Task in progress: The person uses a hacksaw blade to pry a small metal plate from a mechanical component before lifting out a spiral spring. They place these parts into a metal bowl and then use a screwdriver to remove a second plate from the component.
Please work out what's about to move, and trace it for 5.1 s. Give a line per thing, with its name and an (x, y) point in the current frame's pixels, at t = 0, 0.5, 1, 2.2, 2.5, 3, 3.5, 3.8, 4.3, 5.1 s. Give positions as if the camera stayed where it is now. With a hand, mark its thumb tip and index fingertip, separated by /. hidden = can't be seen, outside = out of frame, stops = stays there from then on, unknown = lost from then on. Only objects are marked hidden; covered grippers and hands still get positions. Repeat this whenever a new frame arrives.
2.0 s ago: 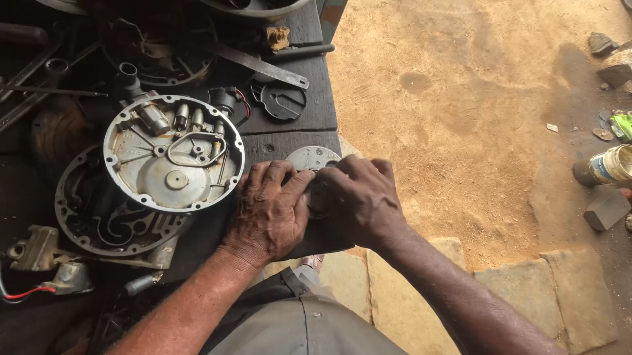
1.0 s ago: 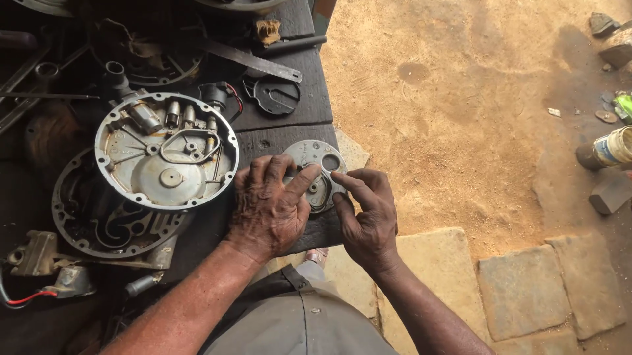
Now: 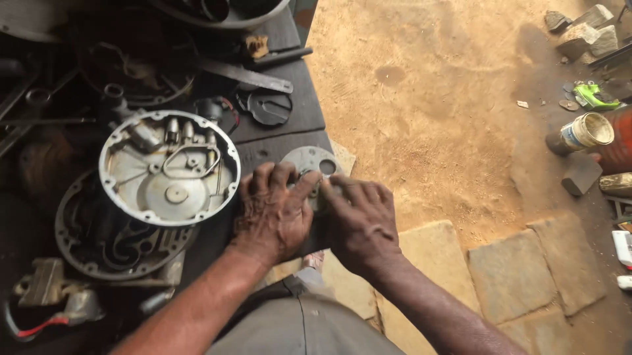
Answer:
small round grey metal plate with gasket: (311, 175) (308, 178) (322, 183) (321, 182) (320, 183) (320, 184) (321, 182) (320, 180) stops
left hand: (306, 205)/(317, 175) (296, 194)/(300, 161) (295, 200)/(306, 176) (294, 207)/(311, 180) (278, 210)/(300, 187) (288, 205)/(311, 180) (279, 219)/(309, 193) (284, 218)/(308, 198) (278, 217)/(308, 195) (282, 214)/(304, 189)
right hand: (328, 220)/(324, 180) (343, 207)/(321, 176) (346, 206)/(328, 169) (338, 222)/(321, 171) (342, 221)/(321, 172) (339, 216)/(318, 173) (348, 208)/(323, 170) (347, 204)/(320, 168) (355, 216)/(346, 200) (324, 225)/(312, 202)

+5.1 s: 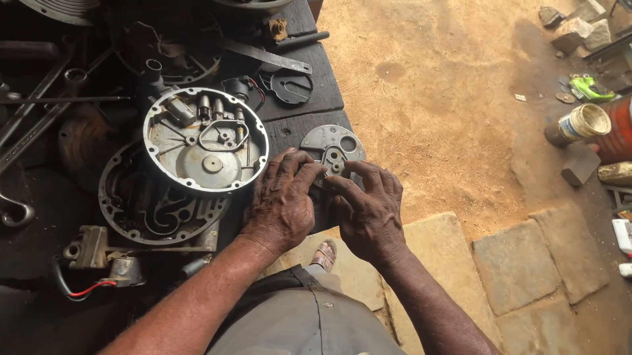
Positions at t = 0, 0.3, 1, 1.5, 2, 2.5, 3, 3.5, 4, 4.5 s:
small round grey metal plate with gasket: (332, 158) (331, 158) (330, 157) (333, 158) (333, 160) (335, 157) (334, 157) (334, 156) (331, 149) (328, 138)
left hand: (298, 194)/(319, 169) (300, 197)/(319, 169) (318, 200)/(337, 176) (327, 195)/(330, 175) (334, 199)/(337, 181) (325, 188)/(336, 175) (329, 196)/(338, 186) (325, 193)/(336, 184) (327, 185)/(333, 176) (326, 172)/(329, 151)
right hand: (339, 203)/(327, 180) (339, 201)/(327, 177) (361, 188)/(357, 172) (358, 190)/(346, 176) (351, 193)/(346, 180) (355, 191)/(348, 176) (352, 191)/(347, 177) (364, 193)/(360, 177) (358, 203)/(342, 176) (364, 191)/(353, 164)

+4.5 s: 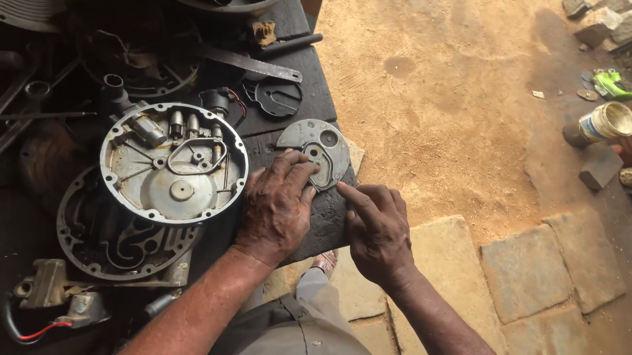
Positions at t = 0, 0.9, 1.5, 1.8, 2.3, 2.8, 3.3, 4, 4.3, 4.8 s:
small round grey metal plate with gasket: (314, 155) (309, 145) (308, 146) (307, 147) (307, 143) (315, 146) (317, 142) (319, 143) (311, 153) (328, 184)
left hand: (313, 192)/(315, 169) (298, 180)/(306, 165) (294, 182)/(307, 166) (294, 182)/(307, 168) (291, 183)/(309, 167) (287, 188)/(310, 168) (291, 189)/(309, 163) (289, 182)/(302, 157) (295, 204)/(303, 170) (324, 224)/(310, 166)
right hand: (353, 214)/(341, 185) (328, 211)/(325, 187) (317, 190)/(320, 179) (320, 187)/(320, 182) (318, 191)/(321, 180) (344, 178)/(345, 167) (344, 180)/(341, 166) (349, 179)/(342, 156) (349, 173)/(342, 147) (335, 226)/(358, 192)

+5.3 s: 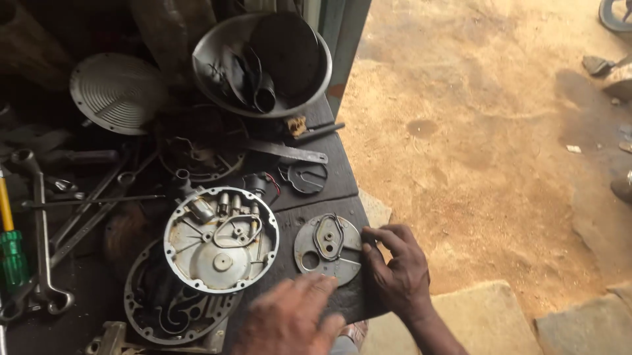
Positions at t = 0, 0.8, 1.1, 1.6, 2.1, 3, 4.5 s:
hacksaw blade: (276, 149) (281, 144) (340, 149) (467, 161) (454, 231) (470, 276) (479, 249)
left hand: (340, 318)/(330, 271) (266, 146)/(264, 148) (319, 165)/(300, 178) (343, 274)/(315, 212) (346, 265)/(307, 201) (343, 259)/(309, 198) (341, 261)/(306, 197)
right hand: (367, 245)/(368, 228) (371, 235)/(380, 216) (368, 241)/(395, 202) (411, 253)/(395, 234) (384, 233)/(388, 213) (357, 238)/(359, 230) (344, 218)/(347, 210)

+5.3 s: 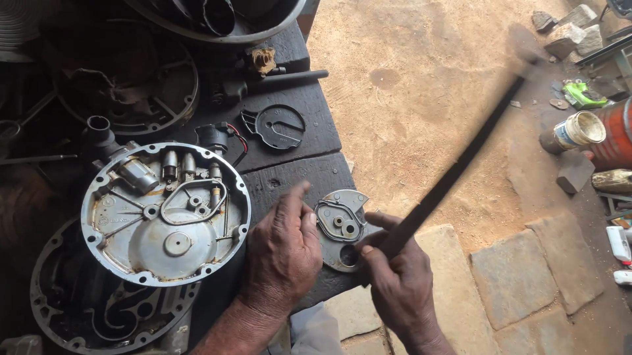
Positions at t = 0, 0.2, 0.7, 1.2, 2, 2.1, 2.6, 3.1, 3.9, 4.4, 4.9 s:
small round grey metal plate with gasket: (345, 230) (346, 233) (350, 231) (348, 232) (353, 231) (354, 230) (351, 233) (355, 237) (360, 231) (360, 228) (363, 223)
hacksaw blade: (458, 168) (406, 162) (411, 164) (402, 166) (347, 173) (342, 173) (392, 190) (507, 263) (364, 338) (346, 218) (343, 209)
left hand: (307, 213)/(303, 182) (313, 210)/(314, 190) (326, 203)/(322, 197) (331, 194)/(323, 191) (324, 202)/(324, 198) (325, 201)/(322, 200) (325, 202)/(322, 202) (325, 203)/(323, 204) (331, 204)/(323, 204) (330, 201)/(322, 203) (334, 196)/(327, 200)
right hand: (370, 249)/(370, 216) (368, 239)/(367, 205) (371, 244)/(371, 209) (369, 243)/(370, 208) (348, 254)/(364, 188) (345, 254)/(360, 189) (385, 267)/(424, 216) (483, 270)/(478, 262) (349, 253)/(357, 200) (342, 250)/(353, 193) (339, 250)/(352, 192)

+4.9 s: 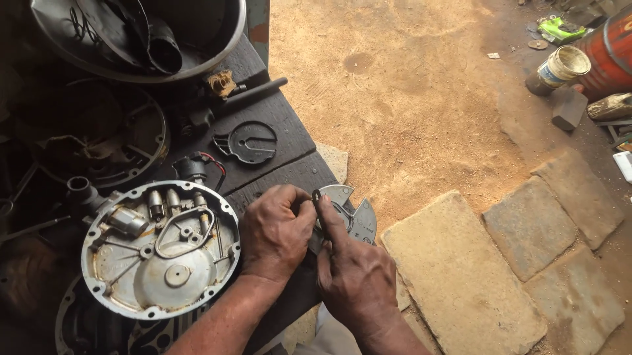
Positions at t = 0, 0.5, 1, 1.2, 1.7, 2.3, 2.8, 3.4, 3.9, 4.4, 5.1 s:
small round grey metal plate with gasket: (343, 218) (341, 218) (341, 218) (342, 217) (340, 215) (337, 218) (327, 220) (321, 229) (323, 226) (334, 224) (320, 228)
hacksaw blade: (321, 209) (321, 209) (318, 209) (318, 207) (345, 319) (314, 205) (356, 282) (353, 247) (353, 247) (393, 248) (296, 122)
left hand: (309, 199)/(304, 204) (307, 200)/(302, 204) (308, 197)/(302, 205) (311, 197)/(305, 200) (308, 198)/(305, 197) (307, 199)/(301, 199) (304, 197)/(303, 198) (302, 197)/(299, 197) (291, 182)/(291, 177) (299, 206)/(282, 173) (328, 271)/(291, 201)
right hand: (326, 248)/(326, 191) (326, 245)/(325, 188) (319, 244)/(324, 191) (319, 241)/(323, 189) (321, 236)/(323, 189) (313, 231)/(320, 186) (341, 216)/(352, 176) (317, 193)/(332, 183) (314, 195)/(330, 187) (358, 196)/(362, 196) (306, 144)/(290, 119)

